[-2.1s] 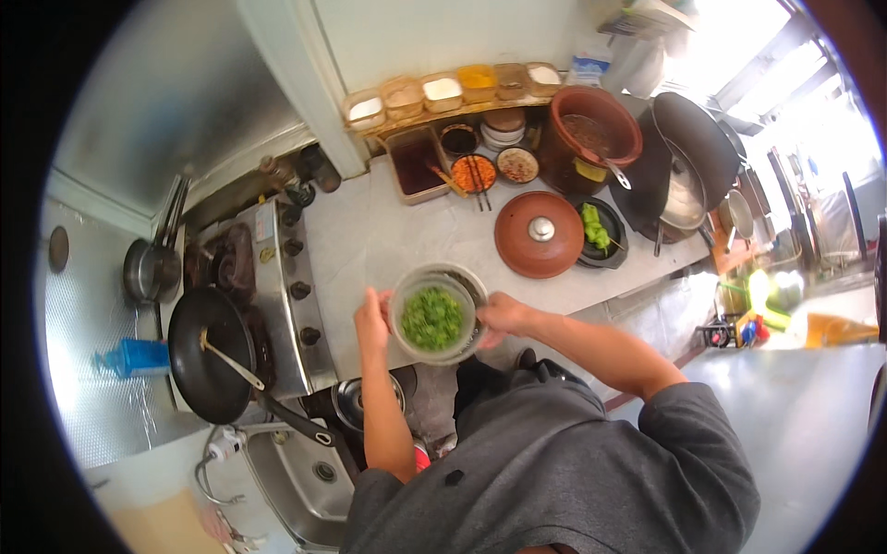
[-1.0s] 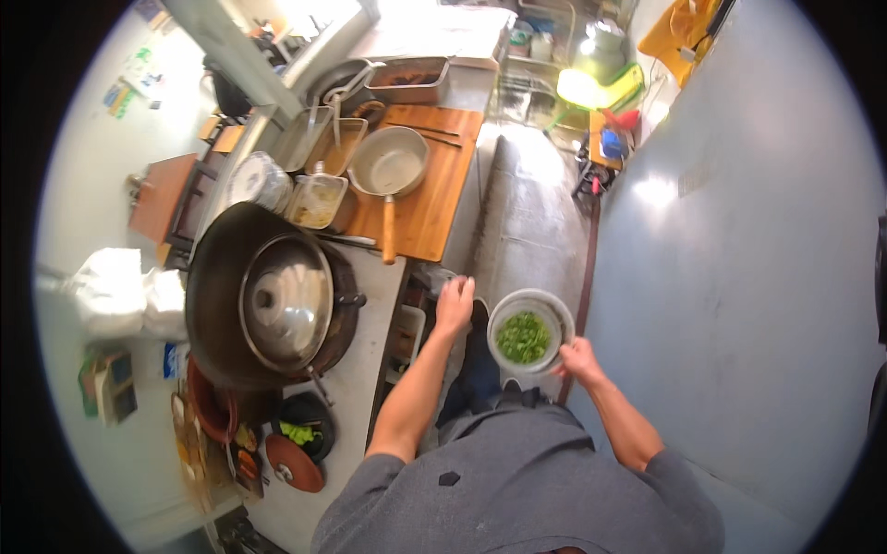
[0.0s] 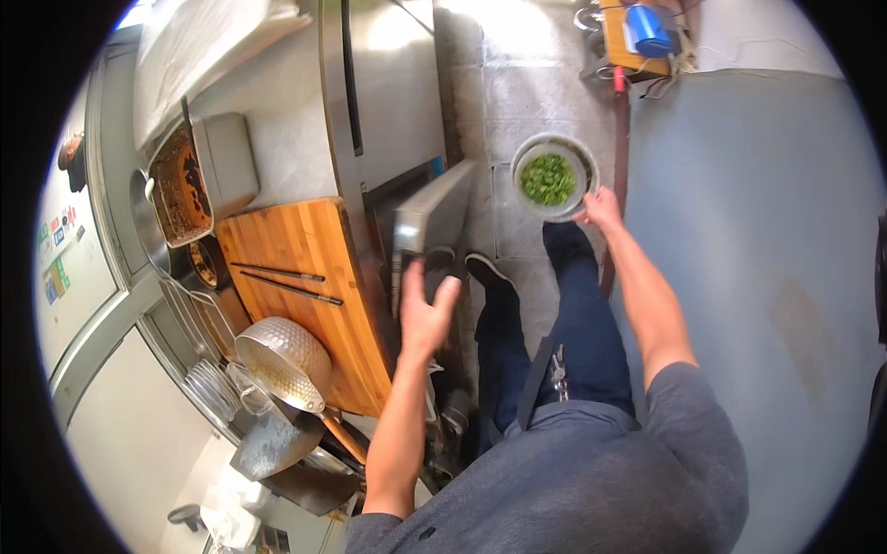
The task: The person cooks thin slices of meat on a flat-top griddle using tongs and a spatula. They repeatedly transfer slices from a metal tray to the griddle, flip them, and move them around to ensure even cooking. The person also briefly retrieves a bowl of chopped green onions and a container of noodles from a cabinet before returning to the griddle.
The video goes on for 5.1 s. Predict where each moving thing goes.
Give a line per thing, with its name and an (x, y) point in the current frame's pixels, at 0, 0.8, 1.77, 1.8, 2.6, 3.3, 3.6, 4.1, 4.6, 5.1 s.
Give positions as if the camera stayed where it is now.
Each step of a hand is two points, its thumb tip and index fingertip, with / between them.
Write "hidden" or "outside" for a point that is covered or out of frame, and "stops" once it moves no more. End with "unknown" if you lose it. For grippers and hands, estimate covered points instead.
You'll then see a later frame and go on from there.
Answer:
stacked plastic tubs with chopped green onions on top: (553, 177) (457, 228) (416, 253) (414, 249) (502, 219) (266, 123) (270, 127) (258, 125) (254, 117) (254, 117)
stainless steel fridge door: (434, 222) (488, 299) (485, 306) (484, 307) (489, 308) (463, 282) (475, 298) (503, 325) (499, 331) (498, 338)
left hand: (457, 284)/(423, 261) (545, 375)/(537, 351) (549, 383)/(547, 366) (549, 384)/(548, 367) (553, 370)/(541, 342) (523, 282)/(501, 275) (526, 294)/(516, 303) (547, 349)/(552, 352) (538, 367)/(545, 359) (443, 253)/(438, 256)
right hand: (585, 195)/(579, 194) (488, 218)/(484, 213) (439, 246)/(444, 232) (438, 244)/(443, 230) (544, 209)/(530, 198) (302, 63)/(325, 91) (293, 70)/(306, 94) (245, 73)/(308, 70) (386, 227)/(331, 206) (379, 222)/(314, 218)

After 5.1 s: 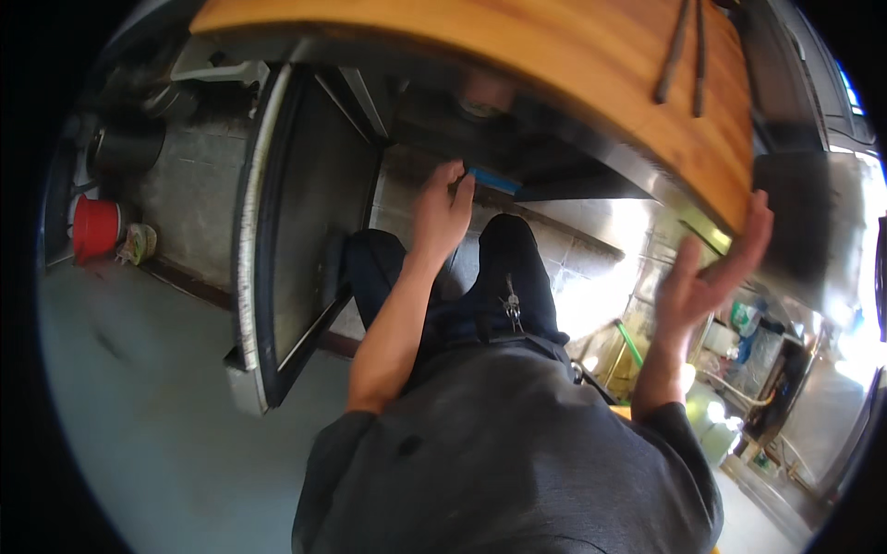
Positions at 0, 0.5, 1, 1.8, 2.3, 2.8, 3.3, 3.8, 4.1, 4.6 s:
round clear tub with beige contents: hidden hidden hidden hidden hidden (510, 134) (510, 134) (512, 118) (504, 120) (469, 167)
whitish plastic container: (473, 95) (473, 95) (473, 95) hidden hidden (433, 86) (439, 89) (453, 93) (450, 100) (466, 99)
left hand: (468, 178)/(459, 165) (534, 117)/(529, 108) (536, 114)/(540, 114) (484, 101)/(479, 95) (503, 119)/(494, 108) (454, 102)/(446, 102) (451, 96)/(440, 95) (443, 96)/(437, 95) (441, 96)/(431, 96) (455, 108)/(434, 74)
right hand: (688, 228)/(767, 208) (693, 223)/(771, 231) (693, 207)/(764, 214) (692, 220)/(764, 215) (701, 224)/(760, 212) (703, 221)/(762, 210) (621, 267)/(620, 228) (522, 119)/(508, 118) (502, 125)/(486, 119) (469, 203)/(457, 202)

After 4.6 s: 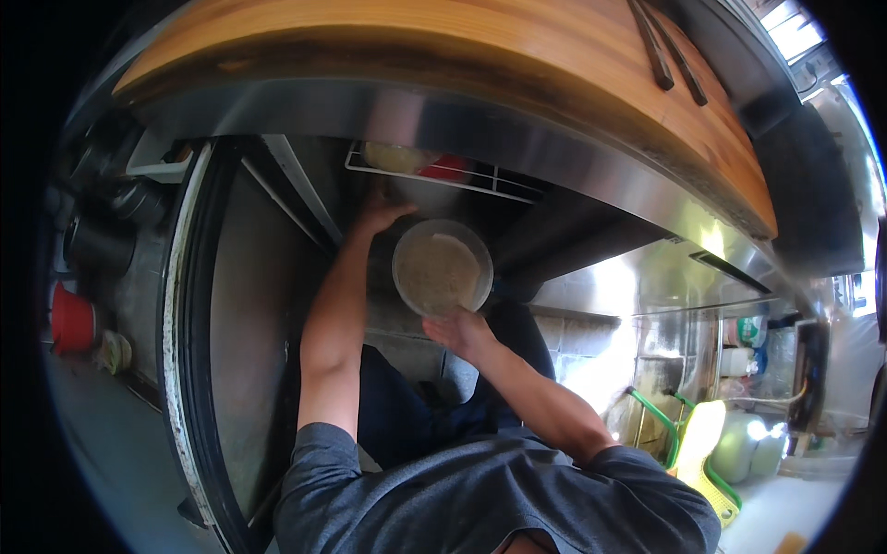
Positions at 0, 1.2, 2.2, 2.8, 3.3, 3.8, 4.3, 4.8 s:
stacked plastic tubs with chopped green onions on top: (805, 187) (805, 187) (839, 212) (737, 418) (454, 290) (434, 213) (438, 190) hidden
stainless steel fridge door: (243, 332) (243, 332) (243, 332) (243, 332) (243, 332) (243, 332) (243, 332) (269, 324)
round clear tub with beige contents: (442, 267) (472, 220) hidden hidden hidden hidden hidden hidden
left hand: (417, 205)/(390, 171) (448, 213)/(437, 199) (597, 326)/(609, 305) (627, 439)/(648, 381) (399, 304)/(423, 301) (393, 225)/(398, 225) (424, 379)/(416, 343) (240, 443)/(203, 426)
right hand: (449, 307)/(436, 309) (472, 224)/(454, 231) (871, 273)/(865, 260) (748, 475)/(775, 440) (501, 351)/(524, 330) (447, 248)/(468, 241) (439, 218)/(459, 205) (549, 399)/(555, 384)

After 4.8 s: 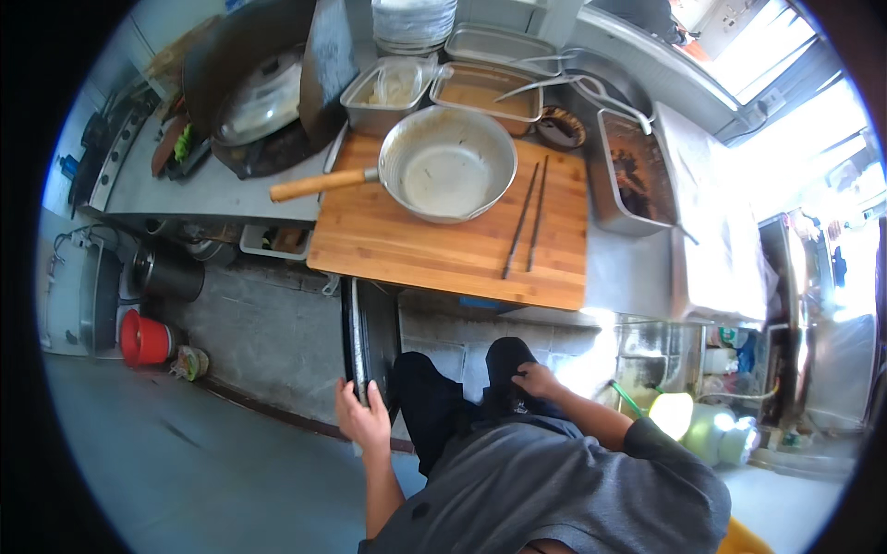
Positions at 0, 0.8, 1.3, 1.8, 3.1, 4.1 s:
stainless steel fridge door: (371, 339) (396, 317) hidden hidden hidden (402, 340)
metal tray of yellow food pieces: (384, 97) (384, 97) (384, 97) (384, 97) (456, 57) (513, 362)
clear plastic cover: (396, 79) (396, 79) (397, 74) outside (417, 1) (417, 1)
left hand: (373, 385)/(352, 383) (501, 337)/(481, 317) (389, 72)/(379, 62) outside (387, 285)/(400, 277) (373, 406)/(393, 380)
right hand: (514, 376)/(521, 369) (604, 473)/(604, 475) (629, 418)/(623, 420) (572, 303)/(571, 296) (526, 104)/(524, 132) (504, 392)/(500, 395)

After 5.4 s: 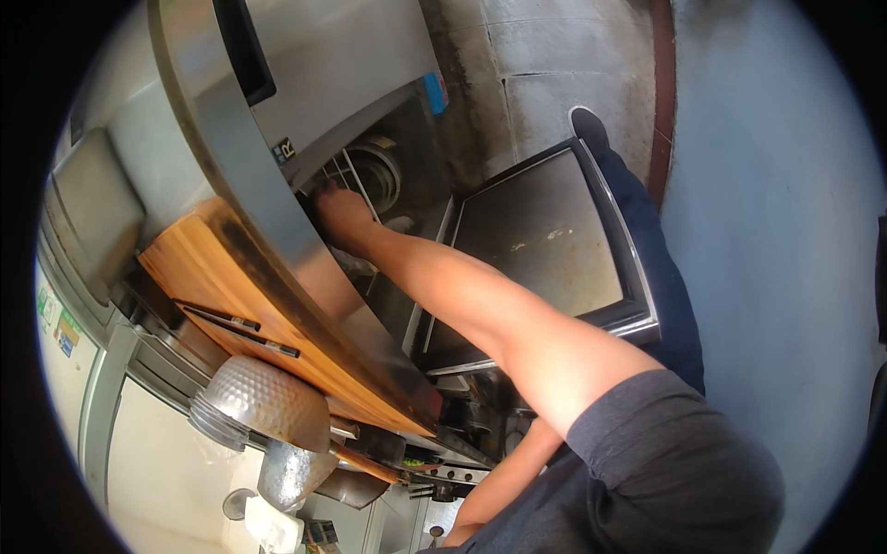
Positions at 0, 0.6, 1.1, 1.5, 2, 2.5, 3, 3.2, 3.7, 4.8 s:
stainless steel fridge door: (538, 256) (536, 254) (535, 252) (494, 279) (403, 213) hidden hidden hidden hidden hidden
metal tray of yellow food pieces: (316, 197) (321, 186) (339, 194) hidden hidden hidden hidden hidden hidden hidden
left hand: (623, 381)/(608, 342) (621, 384)/(605, 349) (625, 371)/(605, 340) (587, 316)/(543, 281) (489, 268)/(428, 239) outside unknown
right hand: (334, 215)/(331, 207) (329, 220)/(331, 218) (351, 236)/(360, 225) (390, 165)/(396, 157) (660, 242)/(665, 234) (688, 53)/(694, 66) unknown

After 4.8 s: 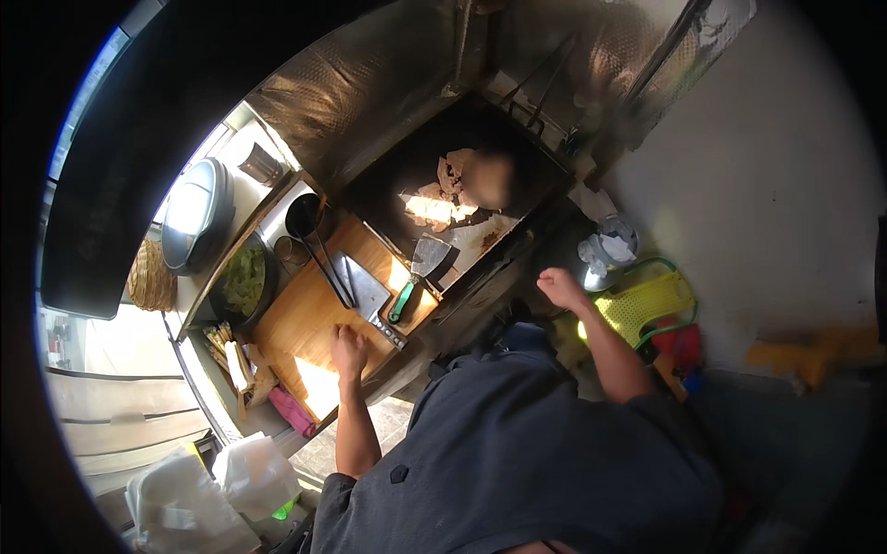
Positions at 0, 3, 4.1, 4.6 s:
green-handled metal spatula: (421, 269) (433, 249) (410, 230) (431, 242)
left hand: (359, 335)/(347, 326) (445, 283)/(438, 263) (420, 254)/(425, 260) (445, 270)/(459, 280)

